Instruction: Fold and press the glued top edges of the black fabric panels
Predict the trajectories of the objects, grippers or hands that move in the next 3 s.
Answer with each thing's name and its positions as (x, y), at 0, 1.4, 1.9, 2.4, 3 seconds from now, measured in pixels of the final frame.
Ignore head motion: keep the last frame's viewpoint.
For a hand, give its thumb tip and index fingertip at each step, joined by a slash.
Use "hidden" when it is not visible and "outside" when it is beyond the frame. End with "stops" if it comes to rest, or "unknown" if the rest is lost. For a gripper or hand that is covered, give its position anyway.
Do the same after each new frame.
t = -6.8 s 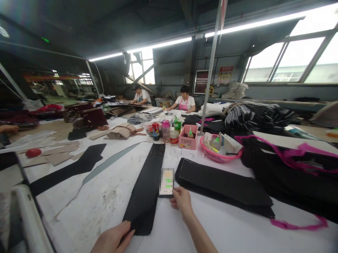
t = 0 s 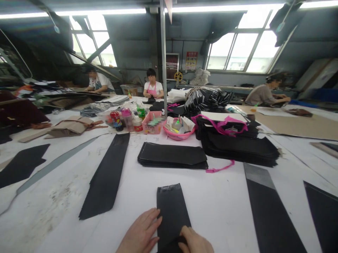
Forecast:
black fabric panel: (173, 219) hidden hidden (210, 228) (210, 228)
black fabric panel: (270, 211) (282, 252) (287, 250) (297, 247) (294, 249)

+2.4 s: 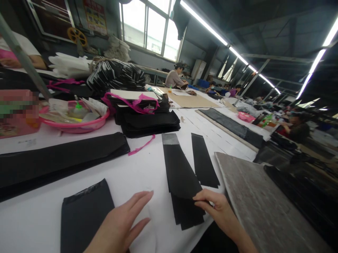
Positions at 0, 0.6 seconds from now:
left hand: (144, 218)/(153, 195) (178, 193)/(186, 190)
right hand: (197, 201)/(195, 204) (198, 180)/(196, 176)

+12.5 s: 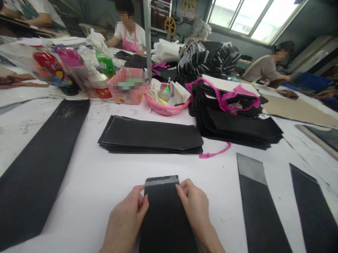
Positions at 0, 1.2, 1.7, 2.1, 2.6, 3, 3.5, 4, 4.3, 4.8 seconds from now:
black fabric panel: (162, 178) (162, 178) (162, 178) (162, 178) (162, 178) (162, 178) (156, 181) (154, 182) (154, 182) (157, 183)
black fabric panel: (165, 219) (165, 221) (165, 221) (166, 221) (166, 222) (168, 224) (168, 231) (169, 232) (169, 233) (170, 236)
left hand: (145, 196)/(145, 190) (146, 190)/(145, 191) (144, 192)/(146, 184) (145, 194)/(147, 194) (146, 194)/(143, 202) (145, 193)/(143, 199) (145, 193)/(144, 196) (143, 192)/(144, 196) (142, 190)/(143, 184) (142, 192)/(152, 183)
right hand: (179, 185)/(181, 192) (176, 187)/(181, 192) (177, 186)/(182, 192) (177, 186)/(181, 192) (177, 186)/(181, 192) (179, 185)/(182, 190) (166, 183)/(164, 177) (166, 184)/(166, 180) (166, 185)/(166, 182) (166, 184)/(161, 184)

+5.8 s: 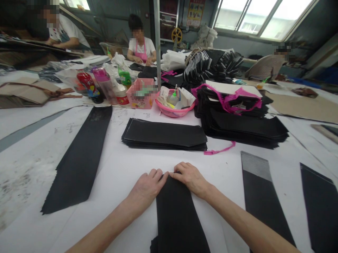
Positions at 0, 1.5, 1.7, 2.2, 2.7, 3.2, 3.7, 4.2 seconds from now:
black fabric panel: (168, 174) (169, 175) (169, 174) (168, 175) (169, 175) (162, 176) (168, 175) (175, 170)
black fabric panel: (178, 216) (180, 217) (179, 217) (178, 217) (178, 217) (178, 221) (176, 207) (179, 204)
left hand: (157, 181)/(167, 173) (148, 182)/(162, 175) (143, 184)/(158, 177) (138, 187)/(154, 180) (139, 186)/(154, 178) (140, 184)/(154, 176) (143, 185)/(156, 178) (145, 184)/(155, 177)
right hand: (175, 177)/(170, 174) (182, 175)/(177, 175) (183, 174)/(179, 174) (186, 174)/(180, 174) (190, 175)/(186, 173) (170, 183)/(165, 175) (181, 181)/(176, 173) (186, 175)/(183, 170)

